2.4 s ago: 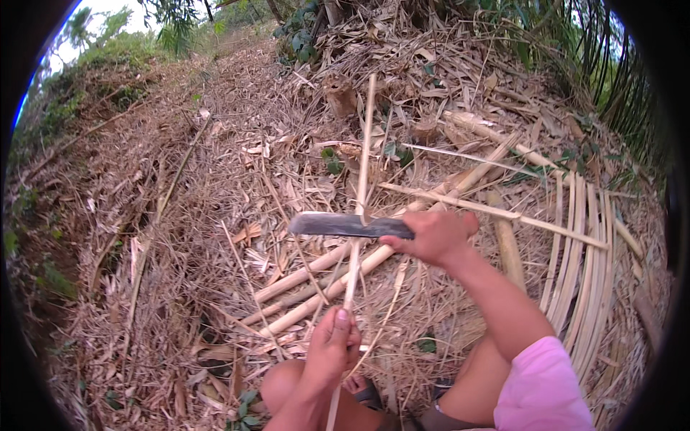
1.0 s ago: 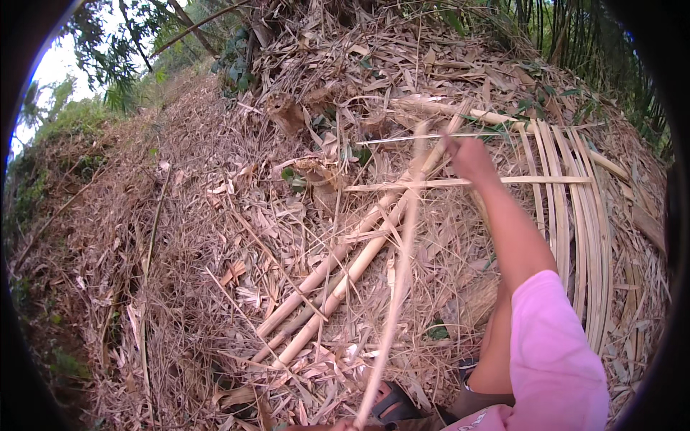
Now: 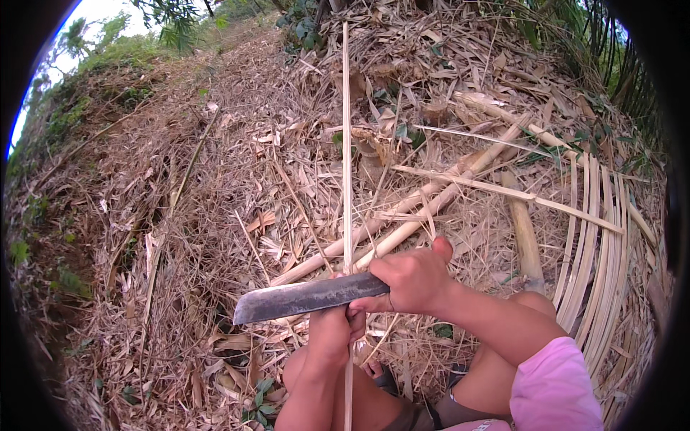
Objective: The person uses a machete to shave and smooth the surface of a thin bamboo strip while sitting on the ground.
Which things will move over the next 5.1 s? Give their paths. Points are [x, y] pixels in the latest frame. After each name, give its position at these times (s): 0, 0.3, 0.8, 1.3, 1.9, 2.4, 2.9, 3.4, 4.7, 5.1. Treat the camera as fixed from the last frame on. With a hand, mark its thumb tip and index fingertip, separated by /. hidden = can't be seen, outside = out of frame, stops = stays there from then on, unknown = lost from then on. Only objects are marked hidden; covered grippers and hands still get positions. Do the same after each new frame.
machete with reddish handle: [350, 288] [361, 268] [345, 304] [376, 256] [452, 153] [472, 148] [480, 136] [440, 161] [346, 275] [343, 284]
thin bamboo strip: [348, 232] [360, 233] [346, 235] [364, 232] [406, 243] [411, 250] [371, 242] [398, 232] [342, 236] [348, 236]
left hand: [339, 280]/[354, 294] [349, 294]/[364, 311] [347, 312]/[351, 328] [350, 311]/[363, 328] [353, 364]/[360, 381] [339, 385]/[345, 400] [328, 341]/[338, 362] [371, 288]/[376, 323] [348, 283]/[358, 273] [356, 295]/[364, 289]
right hand: [356, 309]/[385, 278] [367, 283]/[398, 252] [353, 321]/[382, 287] [385, 266]/[415, 237] [459, 163]/[481, 170] [479, 152]/[498, 169] [484, 134]/[485, 171] [415, 167]/[426, 188] [349, 291]/[383, 271] [351, 299]/[379, 273]

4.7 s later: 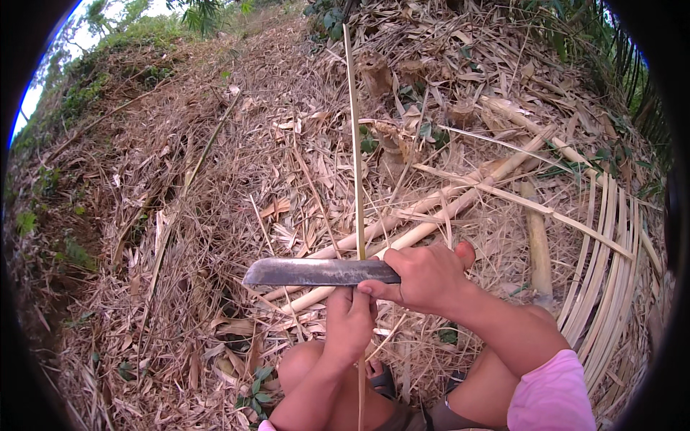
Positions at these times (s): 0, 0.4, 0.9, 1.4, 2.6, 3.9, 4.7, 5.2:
machete with reddish handle: [361, 273] [357, 282] [368, 264] [375, 272] [479, 139] [381, 243] [364, 282] [400, 198]
thin bamboo strip: [360, 232] [366, 232] [378, 235] [382, 234] [438, 247] [391, 220] [385, 238] [395, 236]
left hand: [361, 280]/[372, 271] [368, 294]/[377, 288] [381, 283]/[388, 282] [379, 288]/[388, 294] [391, 367]/[400, 362] [377, 278]/[392, 279] [374, 294]/[383, 312] [379, 301]/[392, 313]
right hand: [363, 289]/[398, 272] [365, 298]/[394, 273] [371, 278]/[405, 263] [381, 285]/[416, 260] [486, 149]/[504, 175] [391, 256]/[419, 254] [377, 300]/[411, 275] [415, 213]/[444, 209]

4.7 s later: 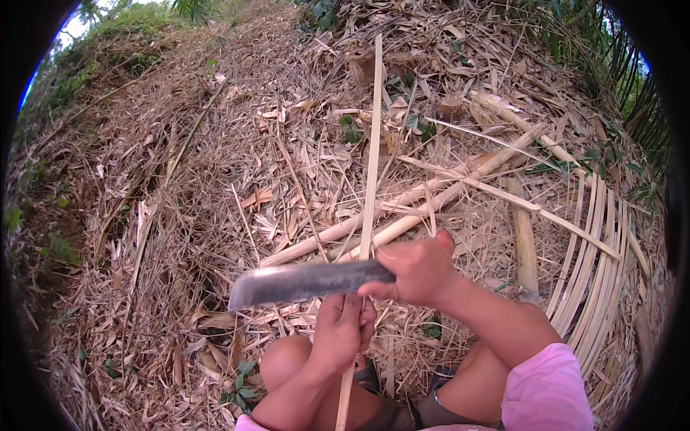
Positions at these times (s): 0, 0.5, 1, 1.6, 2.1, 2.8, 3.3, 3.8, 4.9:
machete with reddish handle: [345, 277] [383, 190] [498, 113] [473, 162] [387, 200] [391, 212] [382, 207] [393, 216] [410, 221]
thin bamboo strip: [367, 232] [378, 230] [451, 242] [385, 183] [361, 137] [379, 134] [364, 131] [369, 138] [386, 134]
left hand: [355, 289]/[365, 308] [360, 297]/[374, 309] [399, 349]/[402, 364] [409, 269]/[384, 269] [397, 259]/[382, 236] [395, 280]/[388, 258] [394, 283]/[375, 259] [408, 288]/[384, 273] [418, 295]/[390, 287]
right hand: [358, 296]/[394, 270] [399, 206]/[429, 202] [501, 122]/[498, 153] [470, 155]/[459, 187] [459, 201]/[450, 228] [346, 249]/[354, 260] [383, 247]/[386, 258] [494, 266]/[484, 276] [515, 272]/[494, 277]

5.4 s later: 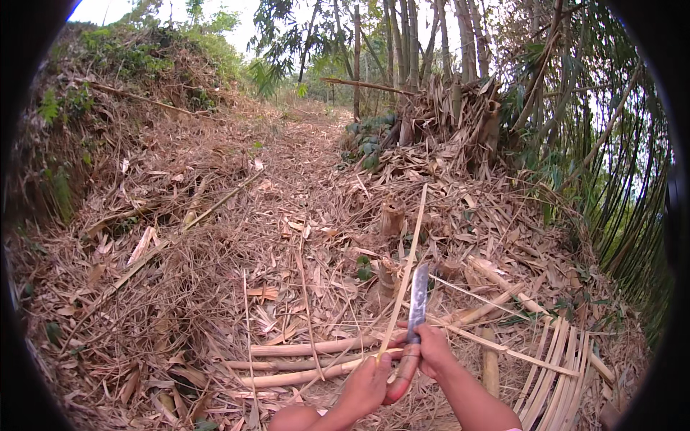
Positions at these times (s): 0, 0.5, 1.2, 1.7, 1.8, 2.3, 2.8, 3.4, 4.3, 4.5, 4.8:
machete with reddish handle: [414, 334] [404, 339] [385, 369] [406, 344] [405, 344] [417, 332] [406, 362] [406, 350] [475, 259] [497, 227] [505, 197]
thin bamboo strip: [402, 291] [410, 309] [397, 323] [407, 322] [408, 322] [424, 314] [415, 322] [415, 322] [444, 323] [455, 324] [460, 322]
left hand: [388, 362]/[383, 364] [391, 353]/[399, 360] [389, 384]/[388, 374] [392, 371]/[398, 383] [394, 368]/[399, 383] [403, 365]/[408, 378] [400, 371]/[403, 387] [398, 378]/[401, 392] [418, 386]/[419, 400] [416, 393]/[419, 408] [422, 396]/[421, 408]
right hand: [417, 329]/[402, 326] [406, 348]/[413, 347] [388, 378]/[409, 357] [409, 354]/[428, 341] [412, 352]/[430, 338] [425, 335]/[439, 337] [404, 371]/[430, 347] [414, 360]/[435, 341] [472, 269]/[477, 279] [491, 226]/[492, 244] [502, 197]/[506, 224]

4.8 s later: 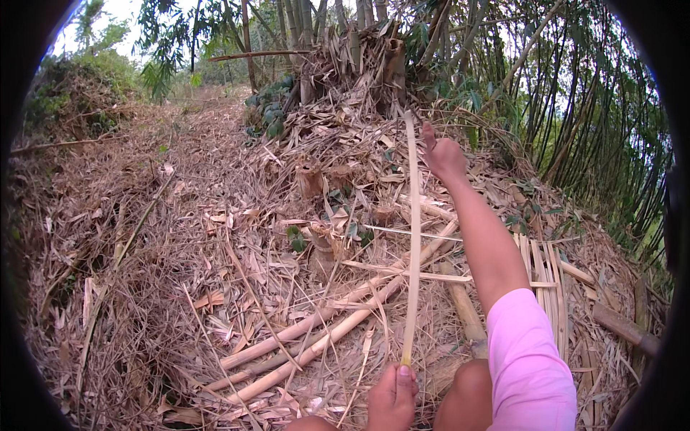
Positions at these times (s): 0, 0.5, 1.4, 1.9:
machete with reddish handle: [426, 127] [440, 165] [356, 333] [381, 278]
thin bamboo strip: [414, 275] [406, 272] [358, 291] [379, 296]
left hand: [403, 368]/[408, 379] [396, 360]/[406, 377] [356, 342]/[369, 359] [377, 354]/[389, 377]
right hand: [423, 127]/[433, 155] [453, 147]/[435, 175] [356, 348]/[386, 325] [377, 297]/[406, 283]

